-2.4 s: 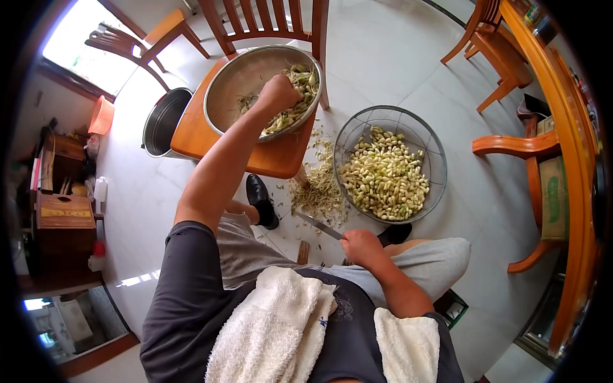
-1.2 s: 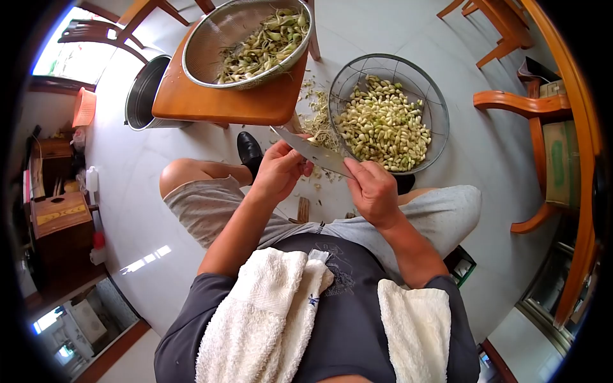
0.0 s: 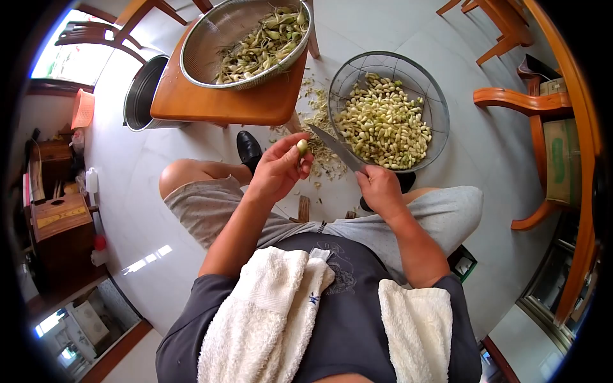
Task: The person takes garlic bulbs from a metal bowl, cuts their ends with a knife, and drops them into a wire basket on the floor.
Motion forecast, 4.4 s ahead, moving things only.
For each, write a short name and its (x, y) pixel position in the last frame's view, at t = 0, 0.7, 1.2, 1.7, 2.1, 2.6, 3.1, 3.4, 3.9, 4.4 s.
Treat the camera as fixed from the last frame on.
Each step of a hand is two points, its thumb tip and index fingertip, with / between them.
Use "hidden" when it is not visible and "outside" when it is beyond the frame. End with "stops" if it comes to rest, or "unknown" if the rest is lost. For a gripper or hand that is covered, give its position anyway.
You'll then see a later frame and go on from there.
kitchen knife: (343, 153) (337, 149) (337, 160) (332, 176) (332, 177) (323, 177) (334, 154) (355, 138) (327, 152) (324, 156)
small garlic bulb: hidden hidden hidden hidden hidden hidden (247, 70) (293, 120) hidden hidden
left hand: (296, 148)/(305, 144) (301, 137)/(299, 128) (299, 142)/(298, 132) (381, 119)/(373, 106) (285, 23)/(284, 20) (271, 37)/(273, 31) (235, 65)/(243, 64) (298, 128)/(298, 118) (312, 148)/(312, 143) (309, 154)/(309, 151)
right hand: (358, 173)/(363, 174) (356, 174)/(355, 167) (353, 178)/(355, 176) (348, 189)/(355, 191) (349, 191)/(354, 191) (343, 192)/(348, 191) (351, 175)/(359, 180) (365, 164)/(365, 161) (360, 175)/(357, 157) (354, 174)/(352, 161)

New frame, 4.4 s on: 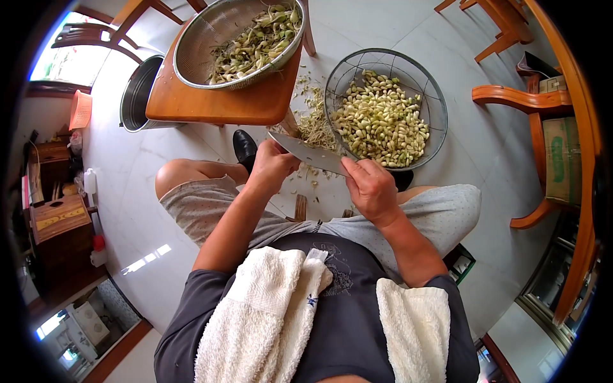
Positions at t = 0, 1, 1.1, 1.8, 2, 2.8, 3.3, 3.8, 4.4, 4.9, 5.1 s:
kitchen knife: (318, 157) (339, 146) (339, 145) (330, 150) (329, 151) (333, 173) (329, 175) (325, 174) (346, 134) (313, 159) (313, 158)
small garlic bulb: hidden (298, 140) (298, 139) (307, 141) (306, 141) (337, 126) hidden hidden hidden hidden hidden
left hand: (303, 155)/(303, 151) (291, 139)/(297, 134) (290, 136)/(297, 131) (302, 141)/(300, 141) (302, 141)/(301, 141) (332, 125)/(339, 122) (274, 21)/(272, 15) (280, 18)/(277, 12) (236, 94)/(235, 85) (298, 152)/(293, 144) (303, 152)/(298, 144)
right hand: (349, 175)/(347, 161) (354, 170)/(356, 171) (355, 171)/(356, 170) (351, 174)/(350, 167) (350, 174)/(348, 167) (346, 187)/(353, 189) (347, 190)/(352, 192) (345, 189)/(348, 191) (357, 165)/(354, 155) (350, 176)/(342, 157) (349, 175)/(342, 157)

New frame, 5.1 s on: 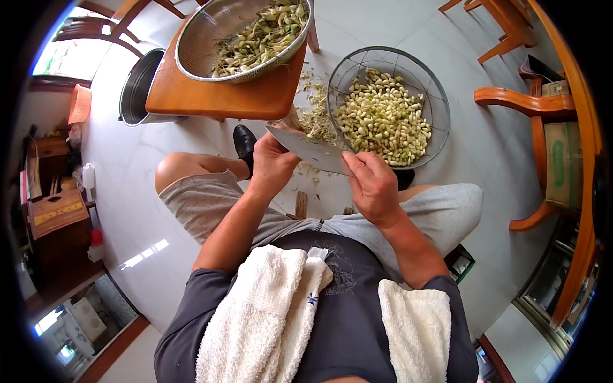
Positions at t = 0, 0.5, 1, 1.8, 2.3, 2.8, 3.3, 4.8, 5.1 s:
kitchen knife: (318, 154) (315, 156) (337, 148) (329, 146) (333, 154) (334, 170) (329, 175) (332, 156) (335, 147)
left hand: (307, 147)/(302, 140) (304, 150)/(301, 142) (295, 143)/(297, 135) (296, 136)/(295, 129) (292, 132)/(292, 123) (383, 92)/(383, 83) (300, 10)/(296, 11) (289, 142)/(287, 132) (275, 131)/(282, 123)
right hand: (353, 172)/(347, 154) (350, 171)/(344, 156) (355, 171)/(359, 172) (352, 172)/(349, 163) (356, 178)/(356, 179) (354, 187)/(356, 187) (352, 191)/(351, 191) (353, 176)/(355, 174) (351, 169)/(354, 170)

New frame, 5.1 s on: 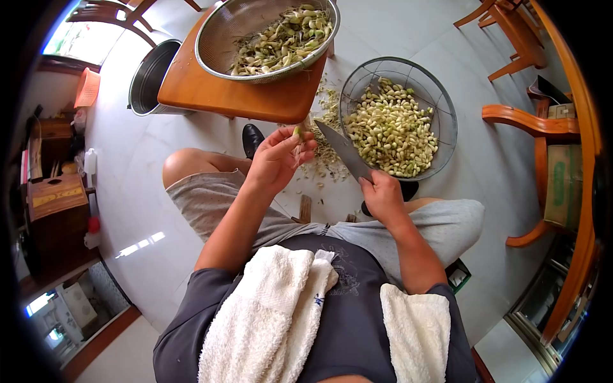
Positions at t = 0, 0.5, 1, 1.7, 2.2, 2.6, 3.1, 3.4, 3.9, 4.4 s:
kitchen knife: (349, 156) (348, 154) (336, 159) (340, 163) (339, 180) (337, 178) (338, 175) (344, 169) (369, 151) (353, 149)
small garlic bulb: (299, 133) (315, 137) (321, 148) (321, 151) hidden hidden hidden hidden hidden hidden
small garlic bulb: hidden hidden hidden hidden hidden hidden hidden (268, 21) (299, 95) (331, 136)
left hand: (294, 136)/(301, 129) (307, 136)/(310, 134) (314, 144)/(316, 144) (312, 150)/(316, 145) (394, 125)/(391, 112) (303, 11)/(301, 4) (291, 13)/(289, 9) (262, 20)/(262, 19) (285, 95)/(288, 95) (329, 136)/(327, 136)
right hand: (363, 180)/(366, 180) (364, 182)/(364, 173) (363, 184)/(361, 172) (362, 188)/(363, 185) (355, 195)/(358, 196) (356, 196)/(359, 196) (356, 194)/(361, 194) (362, 188)/(365, 189) (378, 180)/(378, 174) (373, 180)/(372, 171)

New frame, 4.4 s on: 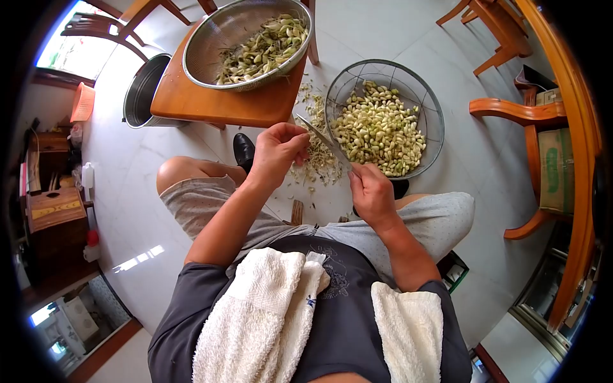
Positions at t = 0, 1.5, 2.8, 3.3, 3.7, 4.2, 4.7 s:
kitchen knife: (331, 146) (333, 148) (328, 175) (330, 170) (328, 170) (347, 142) (315, 149)
small garlic bulb: hidden hidden hidden hidden hidden (253, 54) (302, 143)
left hand: (307, 135)/(306, 135) (302, 137)/(305, 137) (370, 115)/(362, 110) (279, 20)/(283, 13) (281, 21)/(280, 13) (254, 54)/(253, 55) (302, 145)/(297, 144)
right hand: (353, 174)/(351, 166) (351, 175)/(349, 167) (343, 190)/(345, 190) (347, 189)/(350, 187) (345, 188)/(348, 187) (357, 170)/(358, 169) (346, 176)/(342, 163)

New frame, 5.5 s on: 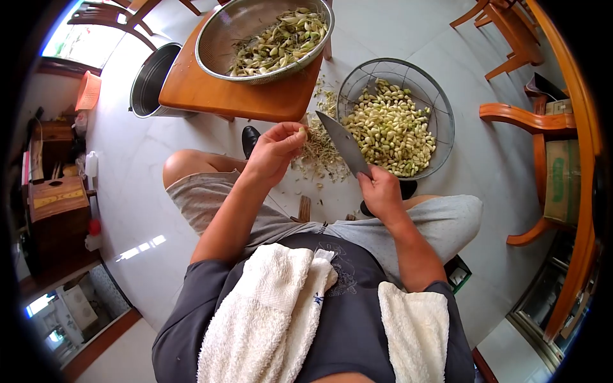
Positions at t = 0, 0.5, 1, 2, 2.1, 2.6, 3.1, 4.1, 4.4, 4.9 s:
kitchen knife: (349, 151) (344, 150) (332, 153) (340, 168) (340, 168) (335, 171) (345, 157) (336, 151) (335, 154) (333, 157)
small garlic bulb: (305, 129) (312, 135) (317, 142) hidden hidden hidden hidden hidden hidden hidden
small garlic bulb: hidden hidden hidden hidden hidden hidden (254, 13) (321, 144) (320, 147) (311, 156)
left hand: (299, 132)/(302, 127) (305, 134)/(307, 135) (311, 138)/(312, 141) (376, 92)/(373, 83) (344, 36)/(340, 35) (291, 19)/(295, 15) (248, 6)/(256, 7) (318, 141)/(315, 141) (317, 141)/(317, 144) (306, 149)/(307, 149)
right hand: (360, 174)/(362, 170) (361, 177)/(360, 169) (358, 180)/(355, 167) (357, 187)/(361, 189) (358, 188)/(361, 189) (353, 190)/(357, 189) (362, 179)/(366, 181) (365, 180)/(362, 166) (365, 179)/(362, 164) (360, 181)/(360, 173)

